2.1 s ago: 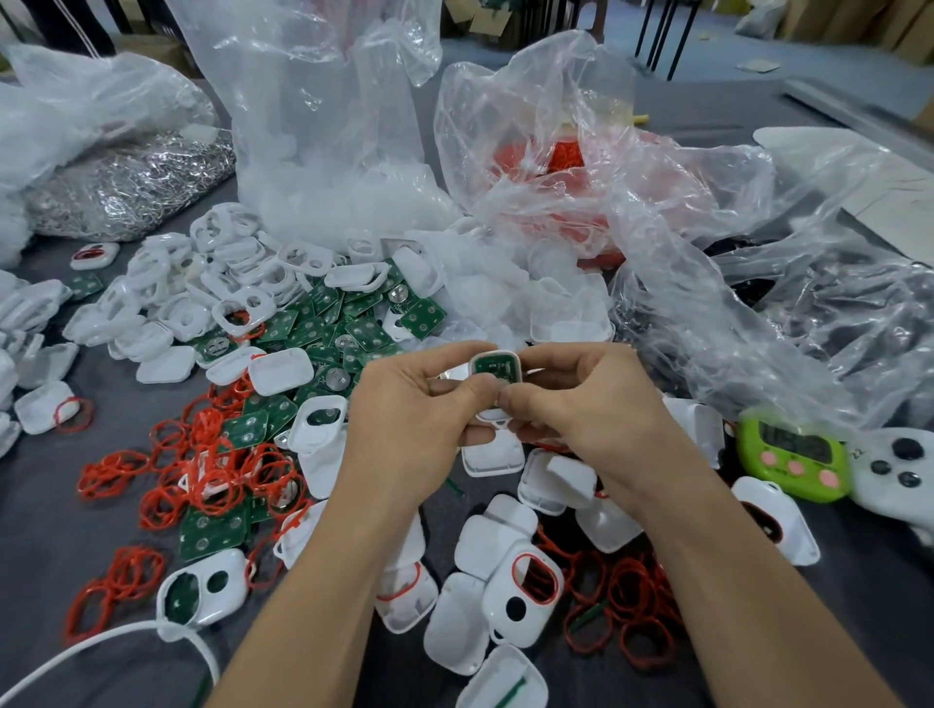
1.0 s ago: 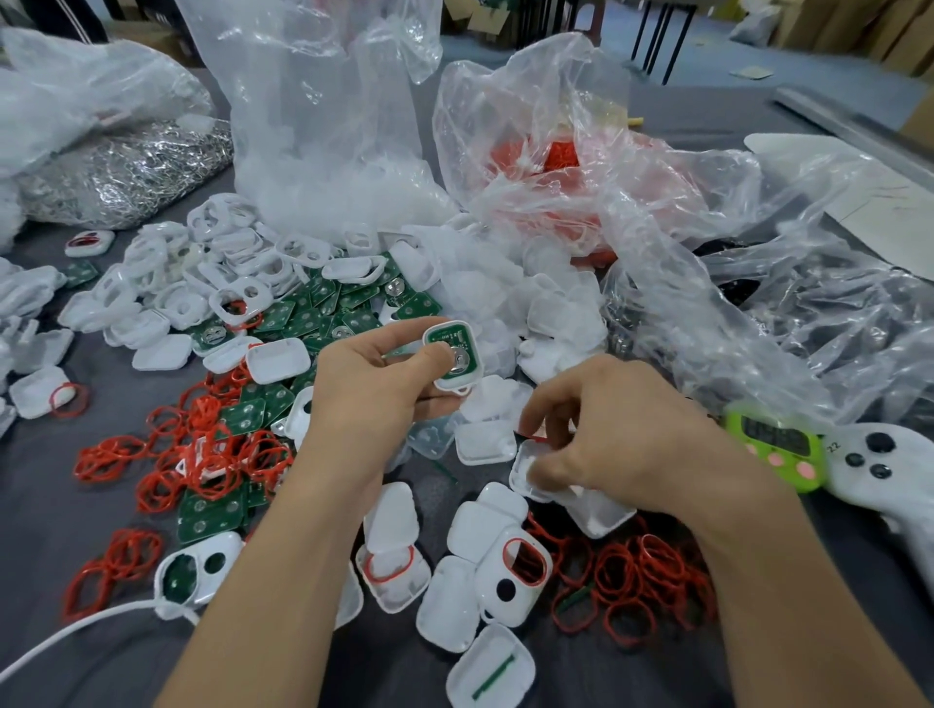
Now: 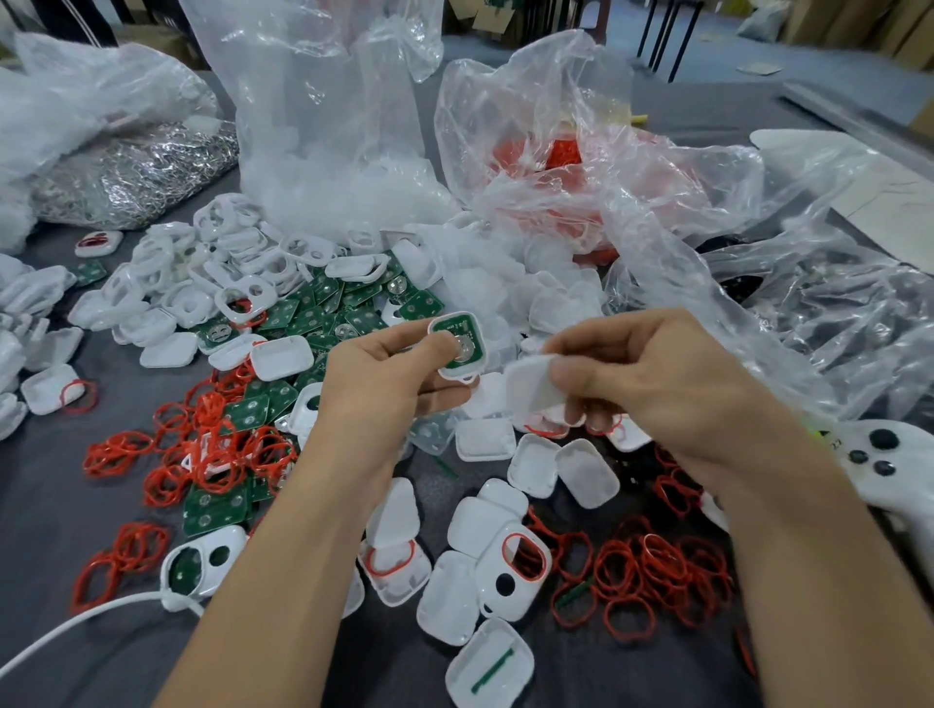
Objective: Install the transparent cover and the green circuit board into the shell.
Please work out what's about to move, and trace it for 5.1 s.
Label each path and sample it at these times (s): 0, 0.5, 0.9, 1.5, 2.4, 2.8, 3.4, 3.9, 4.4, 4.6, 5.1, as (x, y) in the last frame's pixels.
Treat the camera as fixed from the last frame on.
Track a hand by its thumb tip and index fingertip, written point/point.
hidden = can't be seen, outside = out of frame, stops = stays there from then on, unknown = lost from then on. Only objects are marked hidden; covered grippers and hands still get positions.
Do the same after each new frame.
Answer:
white shell with green circuit board: (457, 345) (466, 355) (467, 356) (476, 384) (483, 409) (482, 404) (487, 391) (483, 392) (483, 382) (483, 387) (483, 379)
white back cover: (537, 385) (510, 354) (527, 350) (505, 364) (497, 393) (489, 388) (488, 378) (482, 380) (484, 371) (483, 375) (483, 368)
left hand: (453, 345)/(457, 334) (463, 355)/(464, 337) (464, 356)/(465, 335) (488, 376)/(498, 355) (478, 385)/(509, 373) (481, 394)/(503, 364) (482, 371)/(498, 347) (480, 363)/(489, 344) (475, 364)/(486, 339) (478, 368)/(488, 342) (479, 360)/(485, 332)
right hand: (550, 379)/(545, 373) (518, 370)/(507, 349) (519, 357)/(521, 339) (517, 349)/(512, 328) (500, 370)/(483, 358) (492, 365)/(487, 347) (482, 360)/(487, 352) (479, 356)/(490, 359) (501, 365)/(486, 352) (503, 367)/(487, 355) (499, 384)/(479, 350)

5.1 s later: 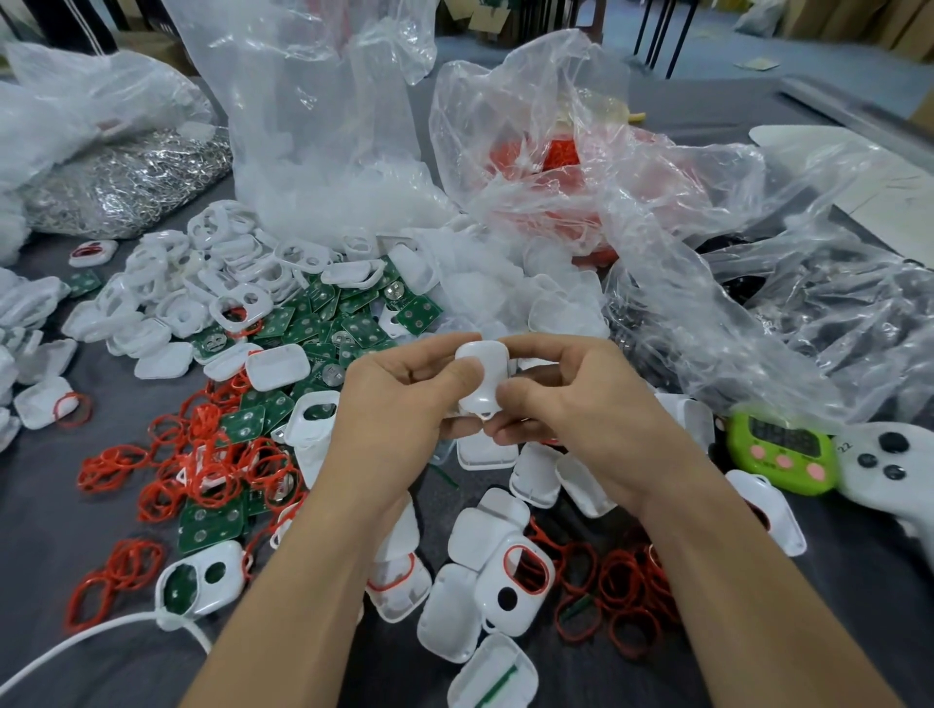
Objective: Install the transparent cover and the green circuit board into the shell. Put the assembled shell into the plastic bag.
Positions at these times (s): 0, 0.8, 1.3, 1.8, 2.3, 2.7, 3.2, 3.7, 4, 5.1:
white shell with green circuit board: (482, 387) (487, 380) (494, 370) (511, 360) (502, 364) (500, 361) (592, 390) outside hidden hidden
left hand: (478, 368)/(484, 339) (483, 360)/(483, 325) (483, 362)/(481, 334) (466, 346)/(462, 311) (489, 356)/(493, 321) (486, 357)/(489, 323) (507, 358)/(511, 301) outside outside (526, 335)/(540, 250)
right hand: (498, 392)/(477, 358) (506, 366)/(487, 332) (496, 358)/(499, 332) (496, 360)/(476, 337) (504, 362)/(464, 349) (487, 398)/(459, 355) (572, 412)/(576, 384) outside outside (636, 283)/(613, 299)

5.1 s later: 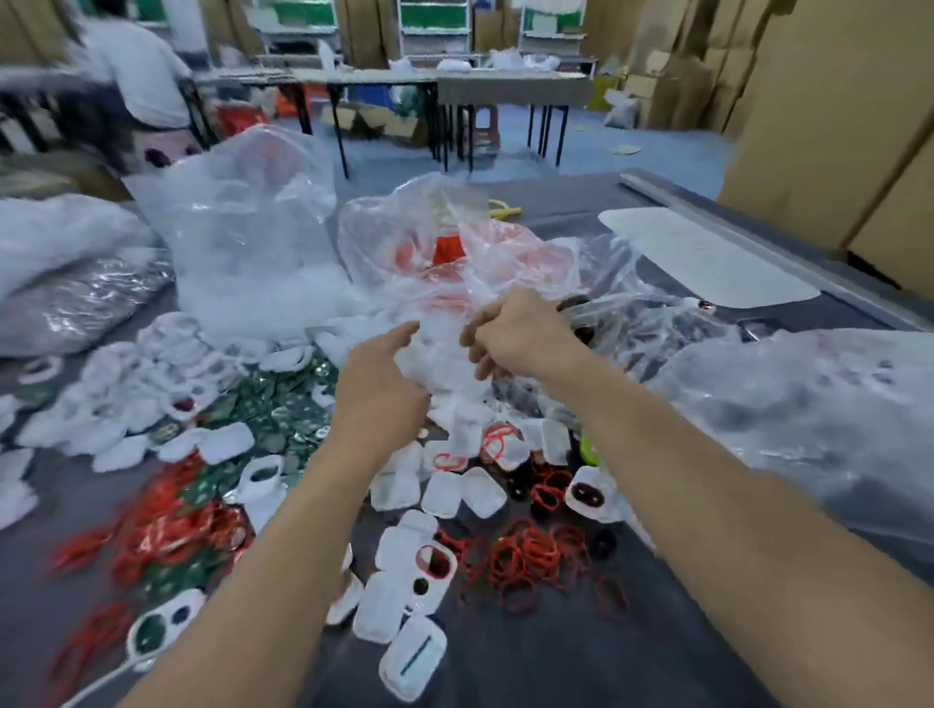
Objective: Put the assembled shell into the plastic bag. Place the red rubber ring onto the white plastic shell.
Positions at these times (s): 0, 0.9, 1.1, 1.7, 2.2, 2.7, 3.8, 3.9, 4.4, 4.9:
white front shell with two holes: hidden hidden hidden hidden (258, 396) (376, 421) (381, 431) (381, 430) (384, 446) (365, 442)
red rubber ring: hidden hidden hidden hidden hidden (480, 451) (407, 400) (404, 395) (414, 414) (406, 406)
left hand: (414, 388)/(418, 326) (343, 369)/(359, 361) (242, 391)/(236, 353) (216, 369)/(196, 349) (261, 388)/(264, 376) (382, 425)/(390, 394) (372, 426)/(399, 403) (370, 422)/(399, 402) (374, 438)/(397, 416) (392, 465)/(380, 412)
right hand: (485, 341)/(471, 354) (415, 318)/(389, 328) (322, 347)/(288, 354) (261, 338)/(249, 329) (392, 451)/(373, 453) (487, 452)/(475, 444) (402, 406)/(411, 405) (404, 406)/(409, 407) (405, 439)/(409, 425) (390, 422)/(388, 391)

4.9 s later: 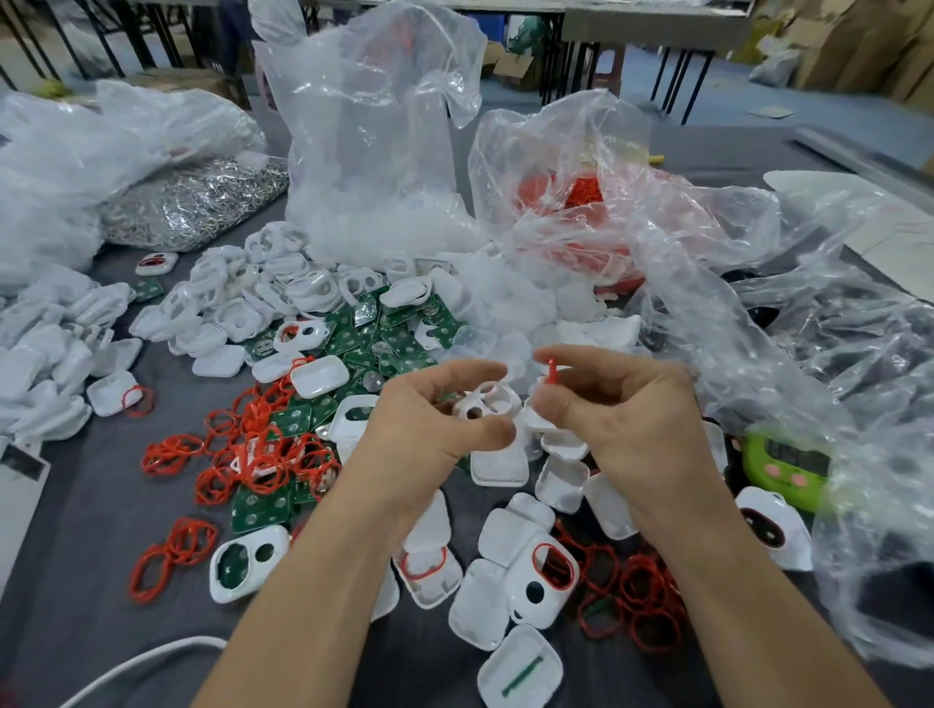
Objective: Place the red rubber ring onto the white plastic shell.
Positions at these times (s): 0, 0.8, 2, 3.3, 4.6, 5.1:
white front shell with two holes: (487, 404) (507, 386) (496, 378) (517, 390) (515, 417) (510, 417)
red rubber ring: (552, 372) (534, 382) (507, 376) (524, 386) (513, 397) (509, 398)
left hand: (516, 439)/(510, 373) (515, 404)/(521, 355) (531, 373)/(548, 380) (528, 396)/(535, 345) (523, 428)/(536, 384) (517, 406)/(533, 378)
right hand: (527, 388)/(534, 350) (514, 390)/(518, 362) (529, 388)/(516, 359) (545, 370)/(538, 382) (522, 390)/(524, 380) (514, 396)/(517, 382)

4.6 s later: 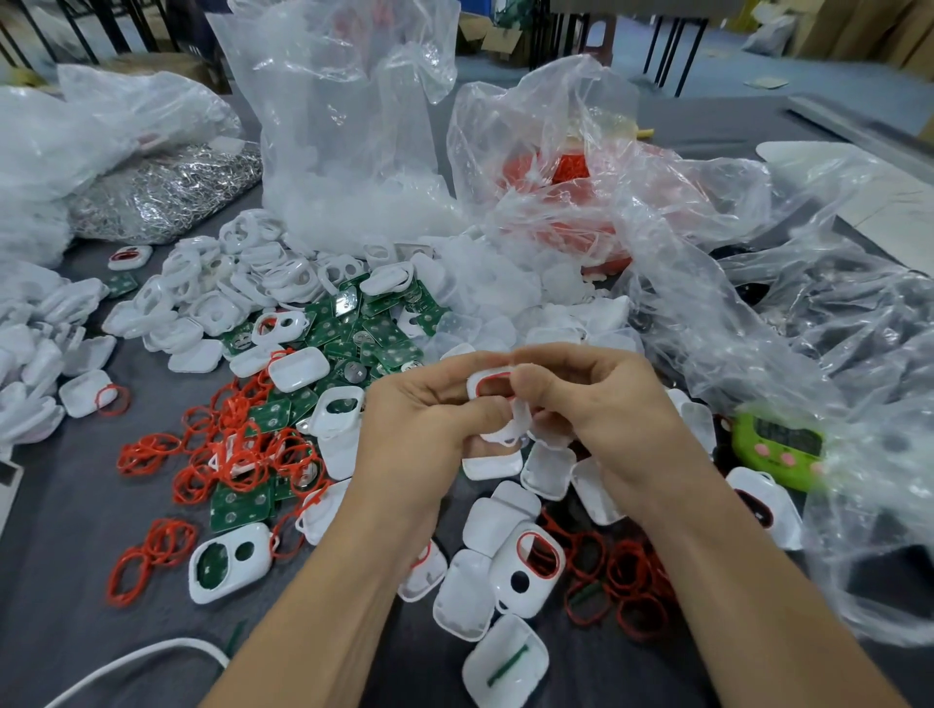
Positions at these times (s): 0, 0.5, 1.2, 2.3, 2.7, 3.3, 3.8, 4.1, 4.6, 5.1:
white front shell with two holes: (498, 404) (492, 405) (491, 399) (513, 410) (502, 384) (489, 373) (476, 376) (495, 373) (501, 400) (501, 400)
red rubber ring: (495, 384) (490, 386) (491, 382) (519, 403) (499, 365) (481, 375) (449, 390) (463, 377) (477, 374) (524, 374)
left hand: (507, 415)/(518, 370) (499, 393)/(514, 364) (489, 391)/(501, 356) (505, 412)/(527, 362) (486, 372)/(507, 337) (508, 379)/(507, 339) (486, 378)/(495, 341) (481, 389)/(480, 331) (482, 380)/(467, 372) (467, 378)/(462, 328)
right hand: (503, 377)/(506, 366) (496, 383)/(498, 369) (496, 371)/(495, 359) (539, 402)/(522, 368) (531, 377)/(505, 346) (500, 390)/(493, 360) (474, 382)/(475, 356) (497, 373)/(499, 360) (524, 375)/(519, 361) (521, 379)/(516, 352)

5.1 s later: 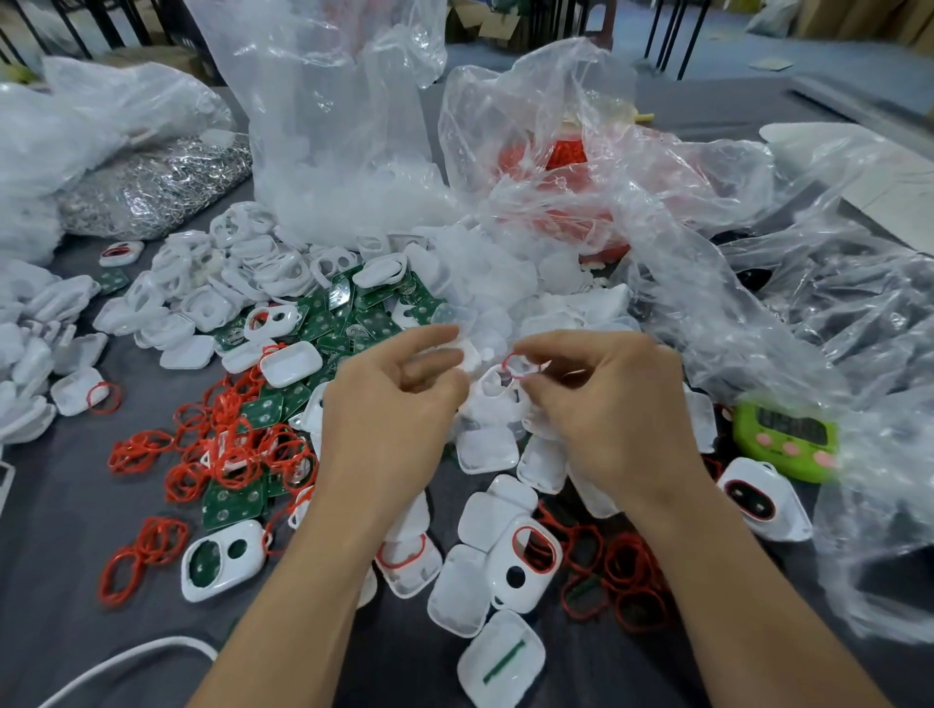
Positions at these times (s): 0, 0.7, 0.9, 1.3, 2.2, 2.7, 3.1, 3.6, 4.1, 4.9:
white front shell with two holes: (493, 393) (483, 402) (472, 395) (478, 367) (484, 370) (478, 380) (484, 379) (473, 380) stops
red rubber ring: (518, 365) (504, 369) (486, 382) (516, 346) (501, 353) (487, 360) (497, 362) (493, 360) (485, 362) (479, 355)
left hand: (461, 371)/(455, 319) (489, 424)/(461, 296) (487, 399)/(447, 296) (479, 373)/(487, 327) (490, 355)/(484, 336) (482, 362)/(476, 339) (491, 364)/(487, 339) (489, 354)/(487, 344) (471, 352)/(484, 355) (451, 356)/(470, 359)
right hand: (515, 371)/(509, 343) (506, 392)/(497, 364) (489, 405)/(479, 377) (508, 364)/(511, 342) (501, 357)/(497, 343) (488, 362)/(484, 362) (499, 367)/(497, 368) (498, 367)/(488, 351) (486, 363)/(479, 343) (471, 381)/(485, 353)

